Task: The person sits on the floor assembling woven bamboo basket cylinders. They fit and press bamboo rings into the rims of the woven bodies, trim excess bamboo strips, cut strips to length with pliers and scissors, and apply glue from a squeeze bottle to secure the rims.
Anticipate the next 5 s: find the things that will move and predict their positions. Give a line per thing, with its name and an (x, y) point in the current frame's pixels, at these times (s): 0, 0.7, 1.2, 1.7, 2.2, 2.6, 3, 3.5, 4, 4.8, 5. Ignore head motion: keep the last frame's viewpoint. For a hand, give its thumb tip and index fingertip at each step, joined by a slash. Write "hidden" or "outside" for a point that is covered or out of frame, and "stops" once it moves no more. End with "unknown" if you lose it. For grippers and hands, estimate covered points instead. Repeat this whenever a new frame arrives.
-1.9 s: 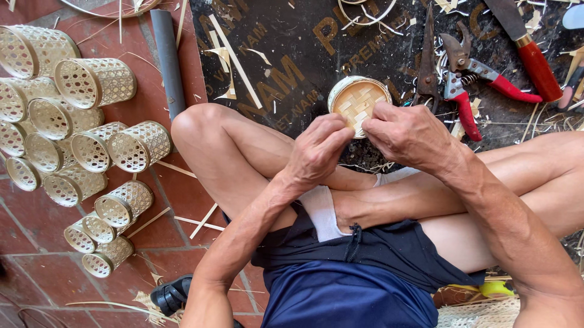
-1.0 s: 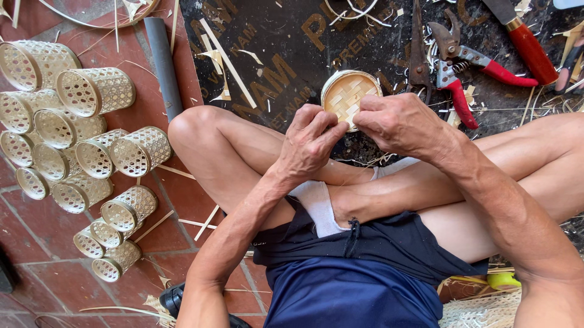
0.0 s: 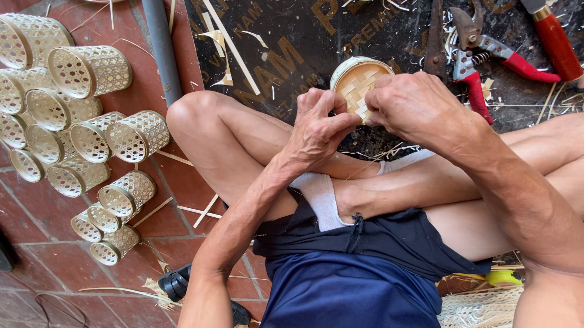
woven bamboo basket cylinder: (361, 88) (366, 86) (367, 88) (366, 88) (366, 88) (366, 87) (366, 74) (357, 79) (357, 79) (363, 82) (363, 91)
gray plastic pipe: (162, 49) (162, 49) (162, 49) (162, 49) (162, 49) (162, 49) (162, 49) (162, 49) (167, 46) (428, 144) (438, 112)
left hand: (355, 128)/(359, 122) (353, 124)/(362, 117) (362, 122)/(363, 118) (354, 125)/(367, 120) (357, 124)/(364, 116) (350, 126)/(350, 114) (335, 86)/(326, 56) (317, 97)/(313, 69) (163, 40)/(146, 32) (355, 126)/(332, 44) (359, 124)/(336, 61)
right hand: (371, 115)/(380, 111) (376, 119)/(376, 112) (374, 123)/(389, 122) (380, 115)/(381, 109) (385, 113)/(385, 103) (388, 110)/(391, 96) (405, 68)/(393, 67) (506, 34)/(499, 26) (476, 35)/(473, 27) (555, 285)/(504, 191) (549, 212)/(511, 172)

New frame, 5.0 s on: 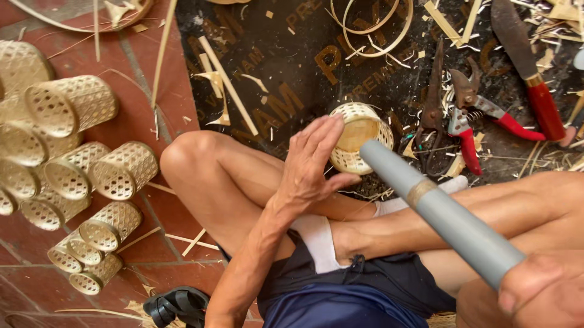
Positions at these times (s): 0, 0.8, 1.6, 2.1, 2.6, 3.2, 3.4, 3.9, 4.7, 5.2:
woven bamboo basket cylinder: (360, 138) (359, 139) (356, 137) (365, 128) (365, 129) (369, 126) (370, 128) (370, 131) stops
gray plastic pipe: (443, 214) (389, 229) (402, 283) (338, 288) (330, 303) (314, 320) (303, 325) (347, 278) outside (336, 314)
left hand: (357, 177)/(339, 122) (358, 179)/(338, 125) (358, 178)/(340, 125) (362, 170)/(341, 116) (362, 172)/(342, 117) (363, 166)/(344, 111) (365, 165)/(346, 110) (364, 170)/(346, 116) stops
right hand: outside/(512, 298) (417, 250)/(399, 229) (422, 235)/(398, 214) (410, 251)/(398, 227) (415, 244)/(398, 220) (410, 223)/(390, 220) (415, 219)/(398, 208) (435, 215)/(418, 194) (409, 224)/(384, 217) (432, 219)/(414, 202)

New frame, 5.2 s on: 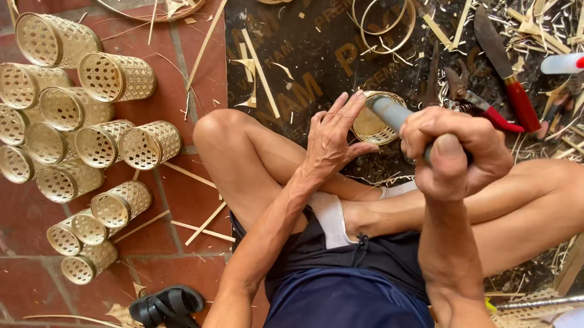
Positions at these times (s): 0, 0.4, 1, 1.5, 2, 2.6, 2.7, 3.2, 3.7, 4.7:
woven bamboo basket cylinder: (379, 118) (378, 120) (345, 114) (336, 120) (332, 130) (345, 141) (343, 136) (343, 136) (343, 136) hidden
gray plastic pipe: (396, 116) (470, 184) (442, 123) (328, 139) (333, 68) (337, 64) stops
glue squeeze bottle with red nozzle: (562, 64) (562, 64) (562, 64) (562, 64) (562, 64) (562, 66) (529, 72) (389, 140) (381, 132) (381, 123)
rusty metal scissors: (430, 94) (430, 94) (430, 94) (430, 94) (430, 94) (430, 94) (430, 94) (438, 109) (437, 102) (440, 134)
left hand: (374, 150)/(362, 98) (378, 151)/(362, 96) (290, 125)/(341, 105) (282, 126)/(335, 110) (337, 159)/(299, 108) (347, 163)/(328, 121) (364, 160)/(351, 124) (395, 150)/(390, 96) (388, 140)/(381, 79) (382, 135)/(397, 87)
right hand: (444, 128)/(428, 123) (537, 190)/(514, 178) (508, 104)/(497, 102) (369, 139)/(370, 137) (373, 94)/(382, 86) (554, 63)/(560, 63) (537, 61)/(542, 64) (435, 126)/(463, 120) (422, 128)/(432, 106) (425, 158)/(445, 130)

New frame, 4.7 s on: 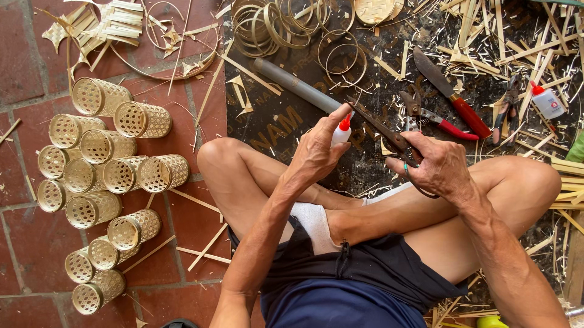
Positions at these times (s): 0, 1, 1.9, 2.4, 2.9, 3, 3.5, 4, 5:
woven bamboo basket cylinder: hidden hidden (321, 147) (340, 160) (357, 185) (358, 187) (356, 188) (354, 184) (345, 196)
glue squeeze bottle with red nozzle: (341, 132) (346, 133) (393, 160) (408, 191) (400, 220) (395, 221) (374, 233) (397, 229) (420, 213)
rusty metal scissors: (396, 140) (435, 123) (422, 107) stops
left hand: (348, 145)/(348, 103) (352, 147)/(352, 108) (334, 175)/(330, 158) (302, 164)/(317, 161) (319, 177)/(335, 168) (321, 178)/(336, 167) (319, 176)/(338, 162) (314, 176)/(330, 164) (303, 209)/(316, 191)
right hand: (389, 162)/(401, 138) (420, 139)/(433, 123) (380, 171)/(386, 152) (409, 204)/(421, 179) (393, 232)/(416, 206) (388, 231)/(410, 205) (368, 246)/(385, 213) (390, 235)/(410, 208) (411, 217)/(437, 203)

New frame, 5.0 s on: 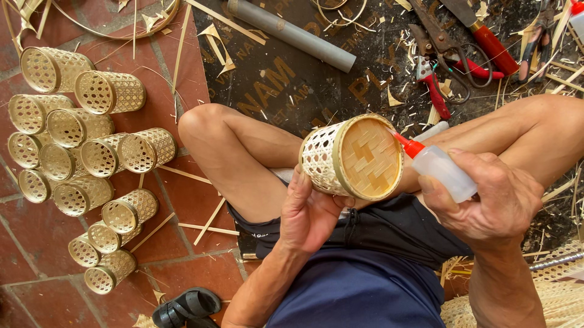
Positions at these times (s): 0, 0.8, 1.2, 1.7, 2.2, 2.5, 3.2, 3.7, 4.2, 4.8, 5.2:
woven bamboo basket cylinder: (351, 158) (349, 155) (338, 149) (340, 152) (327, 102) (337, 109) (340, 123) (336, 124) (346, 127) (358, 124) (361, 157)
glue squeeze bottle with red nozzle: (441, 170) (437, 209) (469, 201) (432, 191) (458, 153) (423, 137) (433, 126) (456, 185) (447, 193) (438, 200) (510, 183)
left hand: (304, 176)/(316, 154) (288, 156)/(298, 146) (292, 167)/(297, 144) (304, 195)/(305, 164) (340, 132)/(333, 129) (345, 137)/(343, 128) (353, 159)/(305, 90) (334, 144)/(301, 90) (368, 158)/(310, 82) (384, 182)/(315, 93) (376, 178)/(305, 146)
right hand: (428, 175)/(461, 156) (434, 209)/(442, 182) (456, 202)/(489, 177) (421, 190)/(453, 176) (454, 158)/(468, 146) (426, 142)/(430, 129) (450, 145)/(434, 119) (454, 193)/(466, 166) (440, 193)/(458, 169) (431, 204)/(445, 177) (511, 195)/(509, 173)

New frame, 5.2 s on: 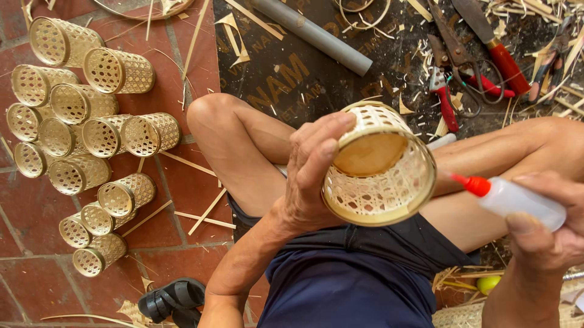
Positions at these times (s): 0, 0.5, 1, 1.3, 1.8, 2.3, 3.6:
woven bamboo basket cylinder: (378, 164) (372, 209) (374, 212) (377, 209) (381, 221) (351, 165) (368, 241)
glue squeeze bottle with red nozzle: (516, 202) (511, 219) (480, 220) (484, 205) (539, 229) (522, 219) (452, 230)
left hand: (387, 186)/(327, 149) (341, 248)/(337, 263) (343, 239)/(342, 244) (375, 237)/(331, 202) (382, 252)/(350, 176) (339, 224)/(302, 111) (356, 295)/(376, 263)
right hand: (516, 214)/(516, 192) (504, 228)/(531, 195) (463, 215)/(493, 191) (475, 202)/(490, 186) (555, 233)/(530, 200) (539, 245)/(525, 206) (441, 236)/(455, 202)

